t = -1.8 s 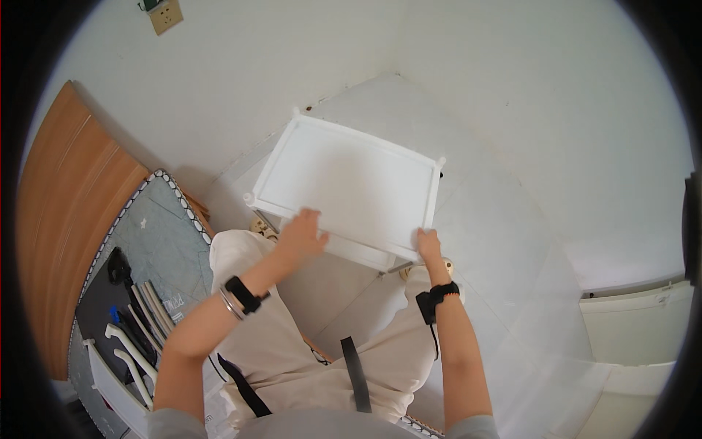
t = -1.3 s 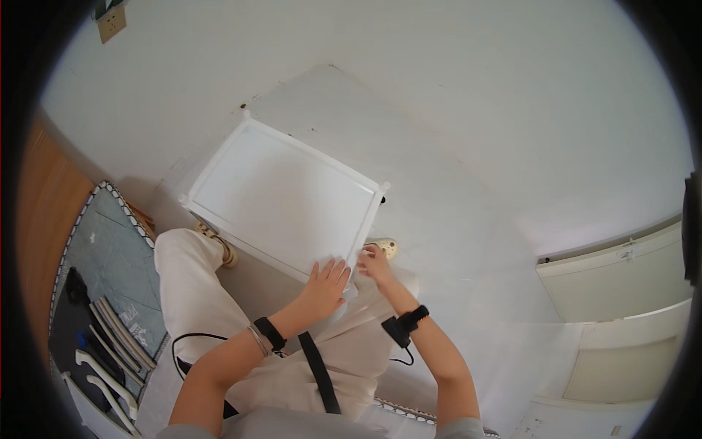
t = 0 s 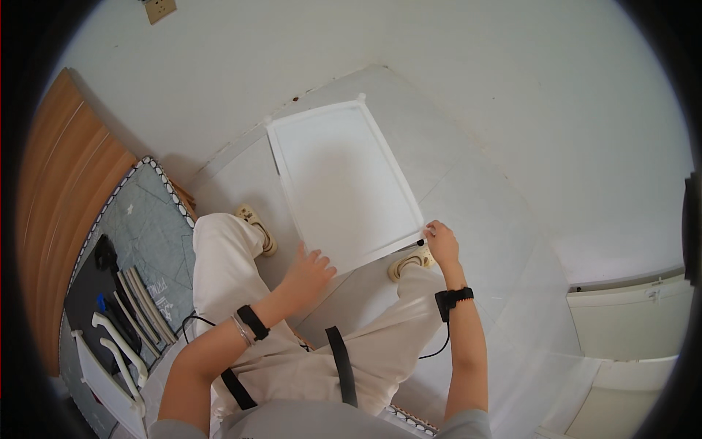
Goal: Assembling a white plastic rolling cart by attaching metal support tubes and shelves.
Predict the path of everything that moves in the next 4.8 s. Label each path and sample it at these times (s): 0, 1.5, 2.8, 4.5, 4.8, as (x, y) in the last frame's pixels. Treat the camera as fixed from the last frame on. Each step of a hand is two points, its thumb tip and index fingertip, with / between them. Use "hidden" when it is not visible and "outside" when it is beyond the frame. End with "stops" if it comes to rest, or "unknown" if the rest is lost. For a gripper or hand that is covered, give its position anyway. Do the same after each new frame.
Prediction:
white two-tier cart with metal tubes: (342, 184) (356, 206) (346, 177) (353, 172) (356, 172)
left hand: (323, 283)/(329, 272) (338, 317)/(344, 310) (266, 214)/(269, 204) (275, 212)/(264, 190) (275, 208)/(265, 189)
right hand: (427, 231)/(431, 228) (456, 216)/(453, 218) (450, 217)/(455, 212) (451, 208)/(451, 208) (456, 205)/(454, 206)

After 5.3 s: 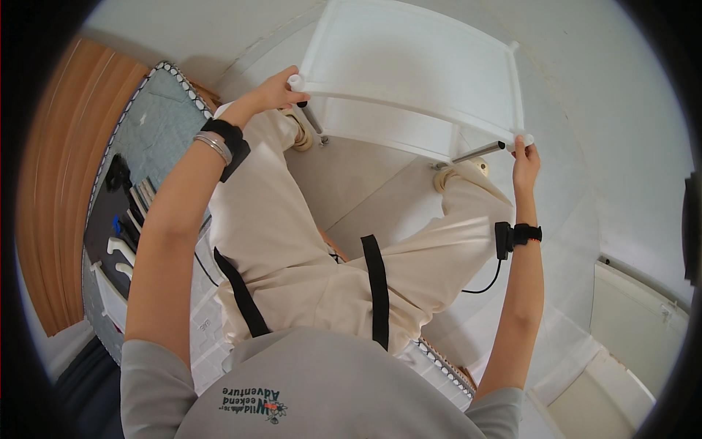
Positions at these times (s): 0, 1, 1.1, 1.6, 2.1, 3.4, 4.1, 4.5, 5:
white two-tier cart with metal tubes: (411, 75) (408, 71) (408, 71) (410, 74) (410, 71) (416, 71) (405, 80) (397, 72) (388, 56)
left hand: (309, 97)/(302, 79) (306, 97)/(300, 84) (307, 97)/(302, 84) (305, 108)/(303, 84) (305, 102)/(300, 88) (302, 61)/(295, 72) (319, 63)/(312, 45) (384, 110)/(401, 84) (351, 80)/(374, 60)
right hand: (520, 137)/(517, 138) (514, 137)/(512, 137) (514, 138)/(511, 138) (514, 139)/(512, 139) (515, 138)/(512, 139) (530, 134)/(509, 130) (496, 152)/(479, 147) (483, 146)/(469, 141) (465, 156)/(458, 154)

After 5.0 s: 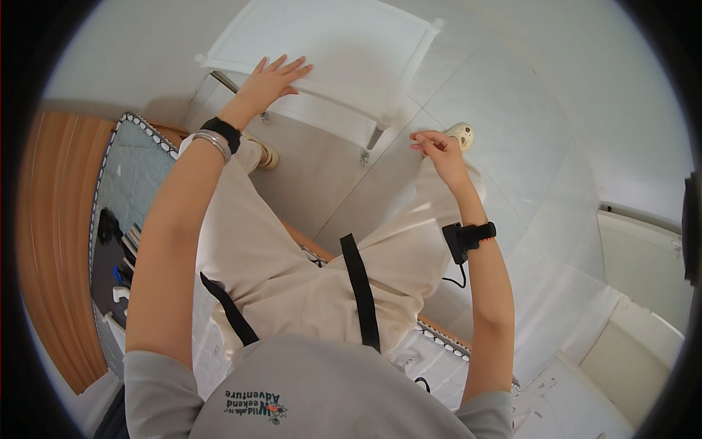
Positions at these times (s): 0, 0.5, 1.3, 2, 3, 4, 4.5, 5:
left hand: (294, 91)/(311, 65) (382, 131)/(392, 106) (384, 128)/(388, 115) (250, 68)/(243, 53) (235, 77)/(224, 94) (231, 82)/(225, 92) (227, 80)/(225, 89) (235, 83)/(229, 93)
right hand: (422, 136)/(415, 136) (378, 133)/(383, 119) (372, 139)/(381, 131) (383, 104)/(390, 94) (448, 106)/(459, 94) (435, 99)/(457, 116) (440, 92)/(454, 113) (443, 91)/(452, 113)

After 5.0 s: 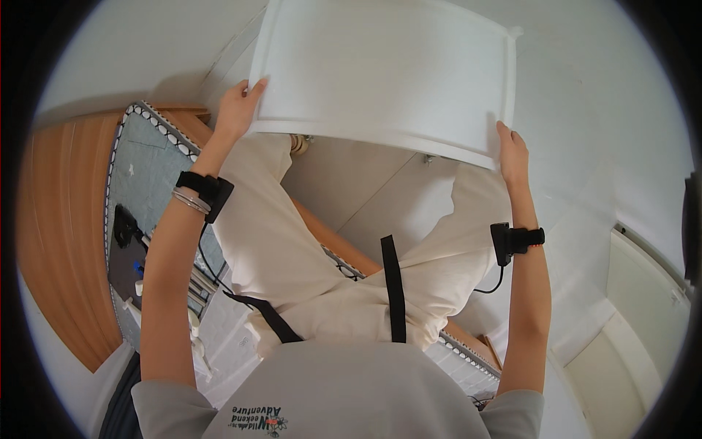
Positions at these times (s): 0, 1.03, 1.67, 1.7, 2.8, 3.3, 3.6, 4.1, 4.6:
white two-tier cart with metal tubes: (382, 75) (388, 65) (372, 67) (371, 68) (371, 69) (370, 61) (371, 61) (346, 43) (303, 45)
left hand: (264, 80)/(256, 88) (255, 43)/(241, 45) (229, 55)/(232, 57) (230, 54)/(233, 57) (234, 54)/(242, 60) (236, 56)/(245, 62) (236, 55)/(244, 61) (198, 76)/(189, 75) (370, 123)/(363, 96)
right hand: (500, 121)/(501, 139) (494, 112)/(487, 118) (487, 113)/(481, 115) (487, 113)/(480, 114) (505, 116)/(492, 115) (489, 131)/(486, 123) (477, 139)/(482, 126) (462, 115)/(467, 99) (372, 80)/(387, 62)

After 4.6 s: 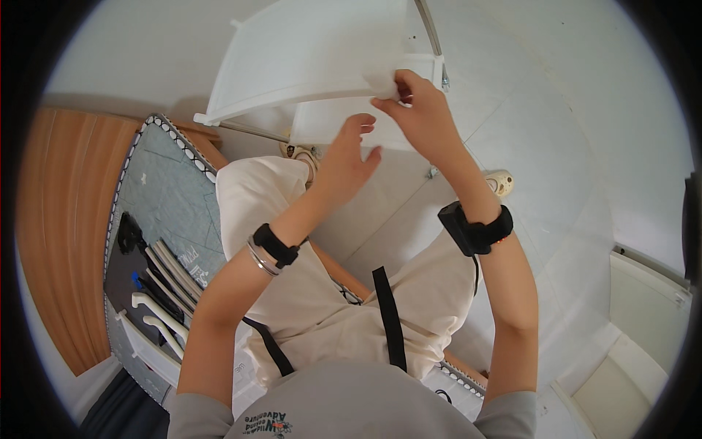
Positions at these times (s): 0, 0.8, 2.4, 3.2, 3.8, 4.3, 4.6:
white two-tier cart with metal tubes: (324, 71) (344, 72) (310, 76) (339, 61) (352, 54) (335, 50) (326, 46)
metal caster wheel: (432, 172) (432, 172) (423, 172) (394, 156) (378, 153) (383, 152) (384, 150)
left hand: (376, 146)/(370, 121) (334, 103)/(323, 95) (236, 96)/(228, 89) (271, 85)/(261, 87) (378, 143)/(393, 114) (369, 145)/(367, 127) (355, 137)/(348, 123)
right hand: (379, 103)/(391, 90) (477, 155)/(482, 156) (424, 165)/(427, 164) (421, 145)/(406, 149) (404, 143)/(392, 149) (413, 139)/(400, 143) (413, 137)/(401, 141)

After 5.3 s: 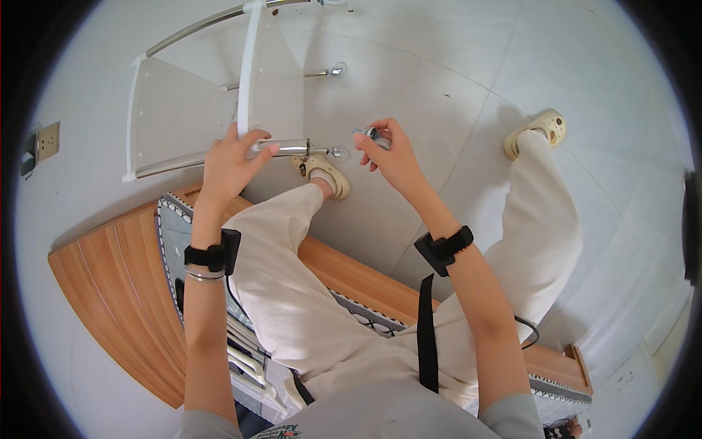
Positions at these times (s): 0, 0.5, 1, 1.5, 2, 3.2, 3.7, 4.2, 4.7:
white two-tier cart with metal tubes: (219, 90) (214, 91) (211, 101) (205, 108) (212, 110) stops
metal caster wheel: (376, 138) (321, 134) (306, 143) (306, 146) (314, 152) (335, 158) stops
left hand: (274, 149)/(266, 134) (243, 129)/(228, 100) (236, 127)/(223, 100) (254, 149)/(244, 119) (267, 163)/(253, 150) (283, 162)/(268, 148) stops
right hand: (357, 135)/(367, 129) (303, 117)/(315, 122) (289, 151)/(301, 134) (299, 160)/(301, 135) (306, 164)/(314, 149) (329, 173)/(332, 146) (332, 163)/(336, 143) (330, 168)/(335, 148) (326, 161)/(331, 158)

